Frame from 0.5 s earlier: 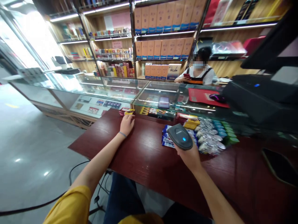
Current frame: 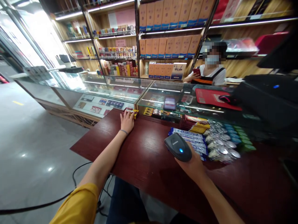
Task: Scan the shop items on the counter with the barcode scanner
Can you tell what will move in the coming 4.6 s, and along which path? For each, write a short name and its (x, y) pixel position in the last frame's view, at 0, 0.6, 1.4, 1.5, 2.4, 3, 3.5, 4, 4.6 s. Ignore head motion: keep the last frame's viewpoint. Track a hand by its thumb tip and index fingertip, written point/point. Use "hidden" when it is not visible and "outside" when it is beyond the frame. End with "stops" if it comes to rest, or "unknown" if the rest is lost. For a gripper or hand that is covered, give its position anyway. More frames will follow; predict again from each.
gray handheld barcode scanner: (178, 147) (181, 148) (175, 150) (175, 150) (227, 141) (252, 143) (229, 142) (190, 143) (194, 145)
yellow and maroon snack packet: (134, 113) (134, 114) (153, 126) (153, 126) (187, 118) (209, 122) hidden hidden hidden
left hand: (133, 120)/(134, 113) (134, 115)/(135, 114) (150, 124)/(150, 123) (150, 125)/(150, 122) (179, 123)/(186, 117) (202, 127)/(211, 125) (168, 121)/(172, 115) (133, 118)/(134, 111) (138, 116)/(138, 112)
right hand: (176, 153)/(178, 145) (178, 154)/(180, 147) (177, 158)/(176, 147) (177, 159)/(176, 148) (214, 145)/(214, 143) (233, 144)/(232, 151) (214, 144)/(215, 143) (185, 148)/(189, 143) (191, 149)/(195, 144)

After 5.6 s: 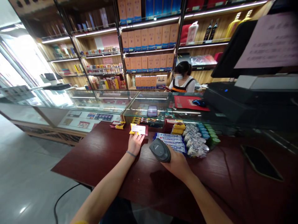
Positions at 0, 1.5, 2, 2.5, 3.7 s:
gray handheld barcode scanner: (160, 151) hidden (179, 140) (159, 148) (161, 148)
yellow and maroon snack packet: (139, 129) (187, 122) hidden hidden hidden
yellow and maroon snack packet: hidden (120, 125) (120, 125) (121, 125) (137, 131)
left hand: (137, 132)/(136, 129) (178, 129)/(183, 123) (134, 129)/(136, 123) (121, 130)/(121, 122) (137, 133)/(134, 132)

